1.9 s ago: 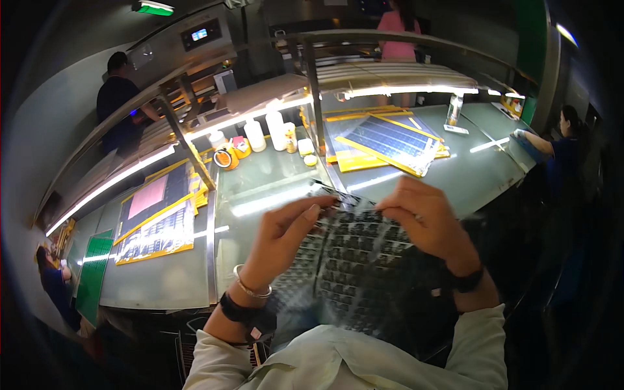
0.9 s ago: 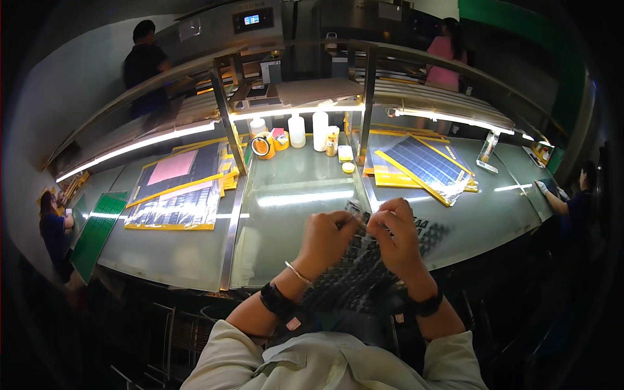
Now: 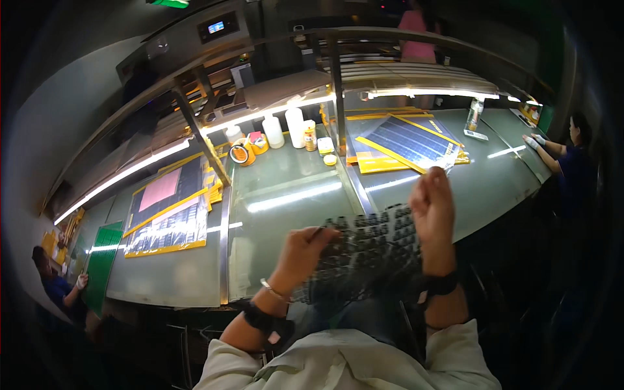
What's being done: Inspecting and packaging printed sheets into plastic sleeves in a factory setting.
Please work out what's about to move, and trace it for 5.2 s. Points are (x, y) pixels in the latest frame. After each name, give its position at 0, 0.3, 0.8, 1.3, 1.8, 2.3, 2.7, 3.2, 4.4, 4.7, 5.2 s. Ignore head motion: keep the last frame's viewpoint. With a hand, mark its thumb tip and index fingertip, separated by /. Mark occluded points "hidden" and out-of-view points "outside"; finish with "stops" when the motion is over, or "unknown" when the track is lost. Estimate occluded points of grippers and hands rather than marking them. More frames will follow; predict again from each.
black-patterned transparent film sheets: (363, 258) (358, 262) (345, 235) (290, 176) (277, 248) (296, 256) (299, 258) (297, 262) (322, 232) (323, 238) (333, 241)
left hand: (333, 232)/(334, 240) (295, 237)/(298, 241) (248, 228)/(246, 224) (162, 223)/(164, 208) (200, 255)/(204, 251) (206, 275)/(210, 275) (214, 288)/(218, 288) (220, 291)/(224, 290) (298, 210)/(285, 156) (314, 167)/(310, 168) (327, 168)/(324, 169)
right hand: (433, 174)/(433, 176) (522, 207)/(523, 208) (471, 255)/(471, 256) (394, 267)/(386, 253) (344, 242)/(342, 235) (356, 214)/(354, 210) (354, 221)/(357, 206) (347, 231)/(351, 214) (326, 154)/(331, 146) (341, 150)/(344, 145) (345, 171)/(348, 168)

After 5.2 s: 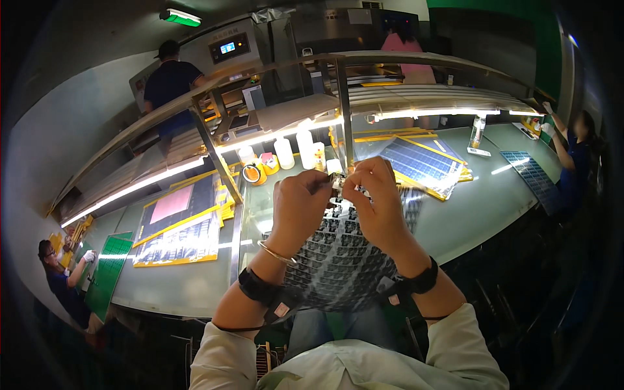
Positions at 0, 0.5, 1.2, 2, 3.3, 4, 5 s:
black-patterned transparent film sheets: (339, 253) (354, 255) (376, 258) (333, 260) (309, 267) (327, 262) (332, 281)
left hand: (334, 187)/(332, 187) (364, 212)/(361, 220) (325, 220)/(327, 228) (246, 269)/(256, 267) (259, 323)/(247, 314) (262, 323)/(254, 315) (260, 320)/(265, 322)
right hand: (351, 189)/(354, 186) (363, 193)/(370, 191) (500, 202)/(500, 203) (492, 271)/(495, 270) (444, 270)/(442, 274) (368, 292)/(362, 298) (389, 308)/(381, 310)

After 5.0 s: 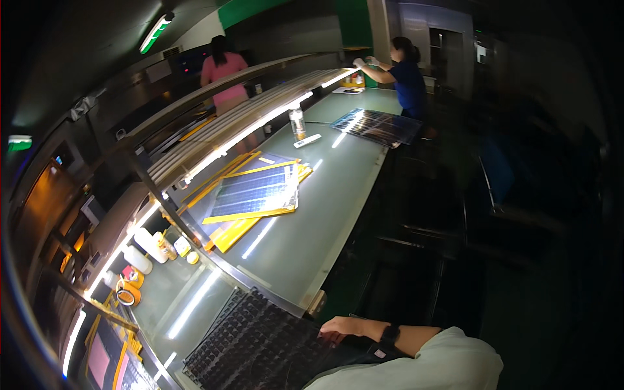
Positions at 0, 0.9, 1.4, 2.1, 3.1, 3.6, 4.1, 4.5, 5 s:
black-patterned transparent film sheets: (255, 346) (248, 345) (261, 309) (378, 255) (366, 283) (378, 268) (353, 272) (296, 274) (289, 276)
yellow-edged plastic sleeve: (255, 192) (255, 192) (255, 192) (250, 193) (276, 223) (274, 237) (277, 258) (282, 269) (283, 273)
left hand: outside (203, 379)/(203, 375) (217, 379)/(219, 375) (290, 208)/(280, 210) (289, 279)/(284, 282) (294, 290)/(290, 292) (323, 311)/(322, 306) (333, 325)/(332, 321) (339, 330)/(335, 326)
right hand: (320, 332)/(317, 337) (285, 312)/(276, 301) (331, 294)/(321, 289) (436, 266)/(433, 259) (423, 276)/(418, 272) (437, 276)/(434, 272) (413, 282)/(409, 275) (353, 286)/(351, 299) (331, 300)/(331, 297)

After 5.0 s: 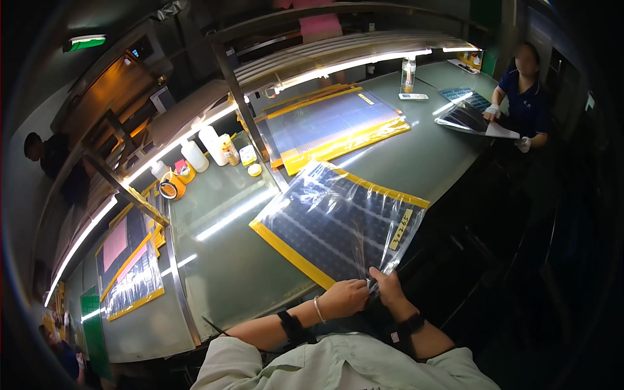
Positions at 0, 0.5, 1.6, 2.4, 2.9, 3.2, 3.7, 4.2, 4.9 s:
black-patterned transparent film sheets: (343, 226) (371, 230) (346, 119) (327, 127) (323, 128) (324, 126) (322, 126) (329, 196) (355, 166)
yellow-edged plastic sleeve: (341, 222) (371, 229) (346, 118) (328, 125) (323, 126) (324, 124) (323, 125) (329, 196) (357, 164)
left hand: (363, 304)/(362, 298) (326, 293)/(333, 255) (295, 162)/(299, 153) (316, 161)/(302, 158) (318, 163)/(304, 165) (322, 161)/(316, 147) (316, 159)/(316, 151) (309, 235)/(310, 225) (184, 323)/(172, 318)
right hand: (371, 268)/(371, 265) (408, 274)/(412, 264) (405, 114)/(404, 115) (374, 172)/(375, 157) (376, 175)/(376, 160) (375, 174)/(375, 159) (375, 174)/(376, 159) (404, 195)/(403, 183) (405, 225)/(403, 217)

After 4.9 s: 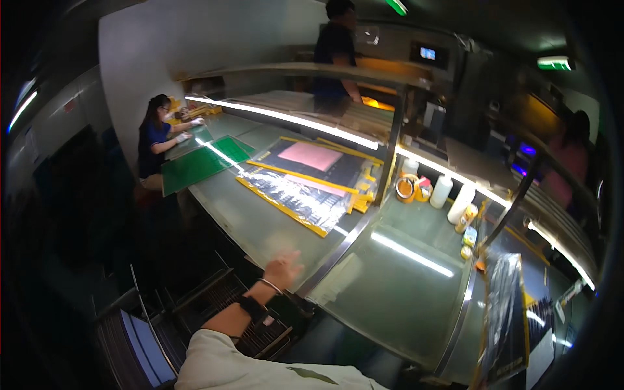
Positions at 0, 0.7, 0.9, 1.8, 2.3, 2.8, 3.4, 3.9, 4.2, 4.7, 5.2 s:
black-patterned transparent film sheets: (505, 317) (508, 275) (507, 272) hidden hidden hidden hidden hidden hidden hidden hidden
yellow-edged plastic sleeve: (505, 317) (508, 276) (507, 274) (500, 268) stops
copper-edged pale blue panel: hidden hidden hidden (329, 103) (274, 227) (269, 238) (265, 237) (265, 237) (265, 237) (265, 237) (273, 241)
copper-edged pale blue panel: hidden hidden hidden hidden hidden (218, 342) (204, 336) (240, 265) (333, 301) (372, 325) (374, 318)
clear film printed with rows of black bars: hidden hidden hidden (329, 103) (274, 227) (269, 238) (265, 237) (265, 237) (265, 237) (265, 237) (273, 240)
left hand: (301, 269)/(299, 254) (278, 269)/(266, 253) (281, 262)/(267, 249) (287, 265)/(276, 253) (237, 285)/(230, 281) (217, 338)/(216, 345) (195, 330)/(197, 337) (207, 298)/(212, 314) (303, 328)/(301, 342) (275, 306)/(285, 318) (280, 281)/(279, 293)
right hand: (477, 383)/(482, 377) (492, 306)/(494, 306) (495, 309)/(498, 307) (319, 125)/(320, 120) (328, 240)/(310, 233) (331, 267)/(305, 254) (310, 296)/(298, 283) (308, 315)/(300, 307) (388, 338)/(385, 327) (438, 339)/(432, 334) (431, 333)/(434, 321)

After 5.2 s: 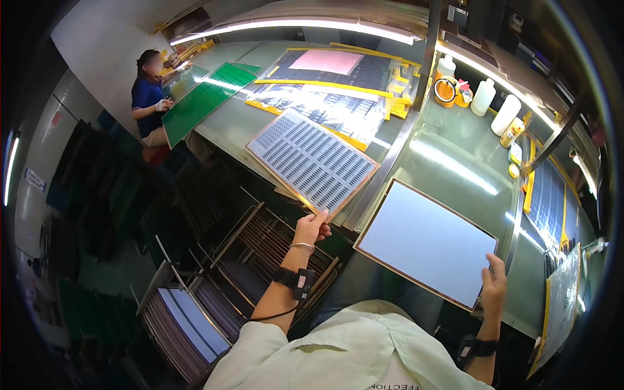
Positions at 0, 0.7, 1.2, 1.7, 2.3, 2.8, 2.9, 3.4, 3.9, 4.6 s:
copper-edged pale blue panel: (312, 163) (298, 188) (297, 187) (297, 185) (306, 177) stops
clear film printed with rows of black bars: (312, 163) (295, 188) (296, 187) (299, 86) (435, 245) (449, 252) (450, 251) (451, 245) (445, 245) (439, 243)
left hand: (325, 210)/(325, 223) (299, 230)/(315, 227) (265, 228)/(299, 213) (293, 210)/(296, 212) (332, 249)/(336, 253) (351, 246)/(350, 245) (351, 246)/(350, 245) (351, 244)/(350, 243) (349, 243)/(348, 240) (361, 254)/(359, 236)
right hand: (488, 270)/(491, 256) (334, 258)/(329, 240) (321, 248)/(319, 242) (374, 98)/(371, 95) (465, 309)/(472, 300) (468, 312)/(470, 313) (469, 311)/(471, 313) (470, 308)/(473, 309) (467, 307)/(472, 307) (474, 308)/(475, 309)

